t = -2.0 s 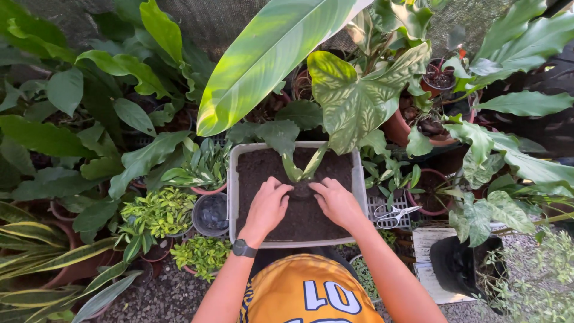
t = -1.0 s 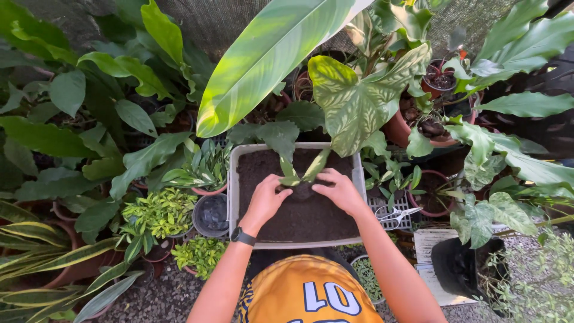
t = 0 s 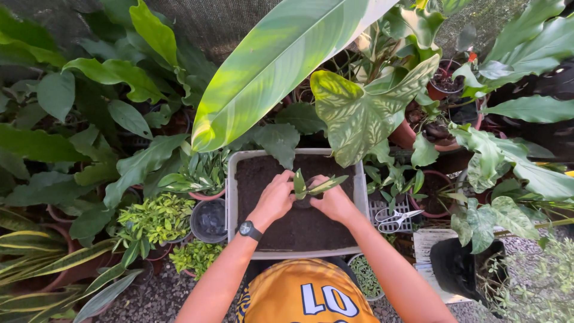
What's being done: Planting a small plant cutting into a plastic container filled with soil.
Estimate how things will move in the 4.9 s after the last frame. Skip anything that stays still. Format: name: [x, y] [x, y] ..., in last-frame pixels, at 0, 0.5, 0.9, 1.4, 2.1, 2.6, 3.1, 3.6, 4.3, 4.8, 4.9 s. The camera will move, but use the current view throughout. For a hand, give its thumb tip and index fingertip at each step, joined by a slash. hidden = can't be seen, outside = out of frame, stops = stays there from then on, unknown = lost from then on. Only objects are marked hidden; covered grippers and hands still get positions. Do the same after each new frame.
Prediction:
left hand: [295, 198]/[300, 192] [293, 198]/[297, 193] [303, 210]/[298, 185] [297, 201]/[294, 189] [284, 199]/[282, 190] [284, 200]/[273, 196] [289, 201]/[296, 196] [294, 192]/[302, 181] [274, 192]/[281, 179] [310, 199]/[309, 182] [312, 196]/[311, 186]
right hand: [312, 202]/[310, 192] [310, 202]/[309, 190] [317, 193]/[309, 185] [321, 187]/[320, 169] [304, 237]/[308, 211] [317, 226]/[315, 216] [314, 183]/[302, 175] [329, 181]/[323, 173] [278, 238]/[276, 229] [332, 241]/[328, 234] [335, 236]/[331, 229]

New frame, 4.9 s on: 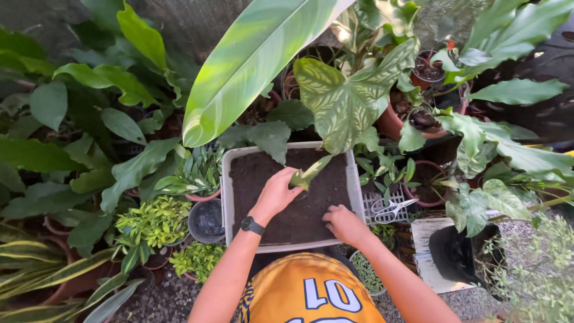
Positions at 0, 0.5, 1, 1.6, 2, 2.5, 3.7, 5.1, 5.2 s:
left hand: [304, 188]/[302, 178] [298, 178]/[295, 173] [285, 201]/[286, 194] [282, 199]/[282, 193] [298, 196]/[290, 177] [290, 194]/[290, 183] [280, 190]/[282, 177] [277, 189]/[281, 170] [276, 191]/[280, 172]
right hand: [329, 228]/[325, 222] [309, 195]/[308, 181] [318, 196]/[313, 190] [317, 199]/[314, 189] [305, 195]/[299, 175] [301, 194]/[295, 179] [308, 188]/[306, 177] [282, 201]/[304, 164] [281, 199]/[304, 166]

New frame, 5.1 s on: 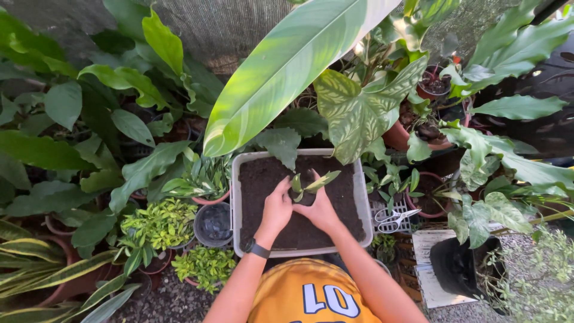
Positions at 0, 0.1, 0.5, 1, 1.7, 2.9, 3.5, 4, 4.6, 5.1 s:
left hand: [286, 195]/[290, 176] [285, 196]/[289, 177] [296, 199]/[298, 174] [295, 204]/[293, 181] [287, 206]/[292, 184] [300, 189]/[300, 199] [291, 189]/[288, 190] [294, 180]/[299, 183] [302, 179]/[303, 182] [303, 182]/[303, 182]
right hand: [291, 207]/[313, 170] [290, 205]/[314, 173] [298, 198]/[314, 174] [293, 208]/[314, 171] [295, 205]/[311, 175] [311, 186]/[314, 199] [326, 184]/[328, 190] [312, 181]/[308, 180] [309, 178]/[306, 194] [308, 181]/[299, 184]

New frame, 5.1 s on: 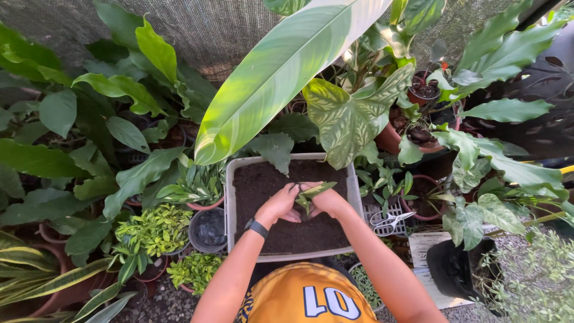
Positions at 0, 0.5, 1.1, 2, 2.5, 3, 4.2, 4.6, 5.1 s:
left hand: [298, 186]/[298, 186] [292, 190]/[294, 190] [288, 192]/[285, 201] [287, 205]/[289, 180] [284, 200]/[288, 183] [298, 205]/[292, 178] [288, 210]/[297, 191] [296, 202]/[293, 177] [295, 192]/[294, 177]
right hand: [303, 184]/[294, 188] [308, 189]/[305, 186] [310, 188]/[314, 188] [292, 211]/[305, 175] [292, 208]/[307, 177] [314, 219]/[324, 189] [304, 187]/[300, 178] [311, 219]/[311, 206] [310, 244]/[307, 240]

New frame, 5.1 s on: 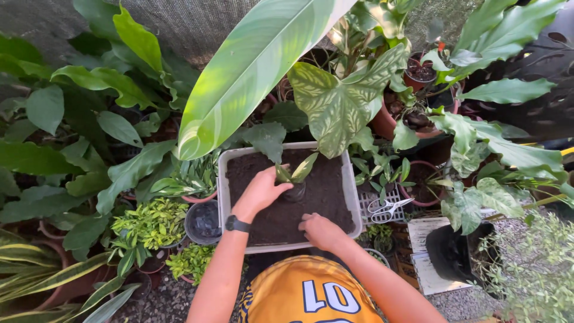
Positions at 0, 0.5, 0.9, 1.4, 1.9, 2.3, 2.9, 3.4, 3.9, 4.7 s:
small black pot with green plant cutting: [292, 187] [292, 187] [295, 187] [297, 186] [294, 189] [293, 186] [292, 188] [291, 188] [294, 190] [405, 203]
left hand: [290, 184]/[288, 169] [279, 196]/[281, 180] [280, 197]/[285, 179] [281, 199]/[283, 176] [272, 199]/[277, 179] [275, 198]/[280, 177] [273, 204]/[277, 184] [268, 207]/[274, 186] [268, 221]/[275, 204] [334, 227]/[332, 212]
right hand: [307, 236]/[304, 232] [303, 199]/[297, 188] [302, 202]/[306, 174] [286, 198]/[300, 169] [285, 202]/[303, 169] [282, 200]/[297, 172] [279, 202]/[297, 170] [279, 202]/[299, 174] [281, 202]/[299, 185] [393, 214]/[412, 191]

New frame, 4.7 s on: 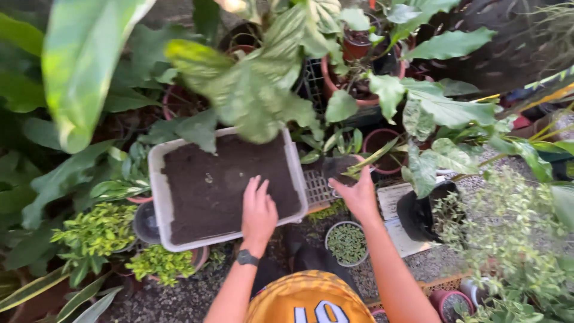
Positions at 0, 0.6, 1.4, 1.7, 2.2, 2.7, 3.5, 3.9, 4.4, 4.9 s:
small black pot with green plant cutting: [342, 170] [335, 171] [328, 156] stops
left hand: [268, 198]/[266, 183] [284, 192]/[282, 179] [278, 191]/[277, 177] [275, 191]/[275, 177] [197, 186]/[196, 177] [170, 188]/[172, 181] [169, 184]/[171, 177] [170, 183]/[170, 170] [171, 181]/[170, 169] [173, 180]/[150, 160]
right hand: [329, 181]/[348, 157] [315, 187]/[325, 168] [323, 192]/[334, 171] [330, 168]/[335, 155] [232, 178]/[237, 172] [218, 177]/[221, 171] [225, 171]/[222, 153] [198, 164]/[191, 144] [207, 183]/[208, 164] [245, 143]/[261, 130]

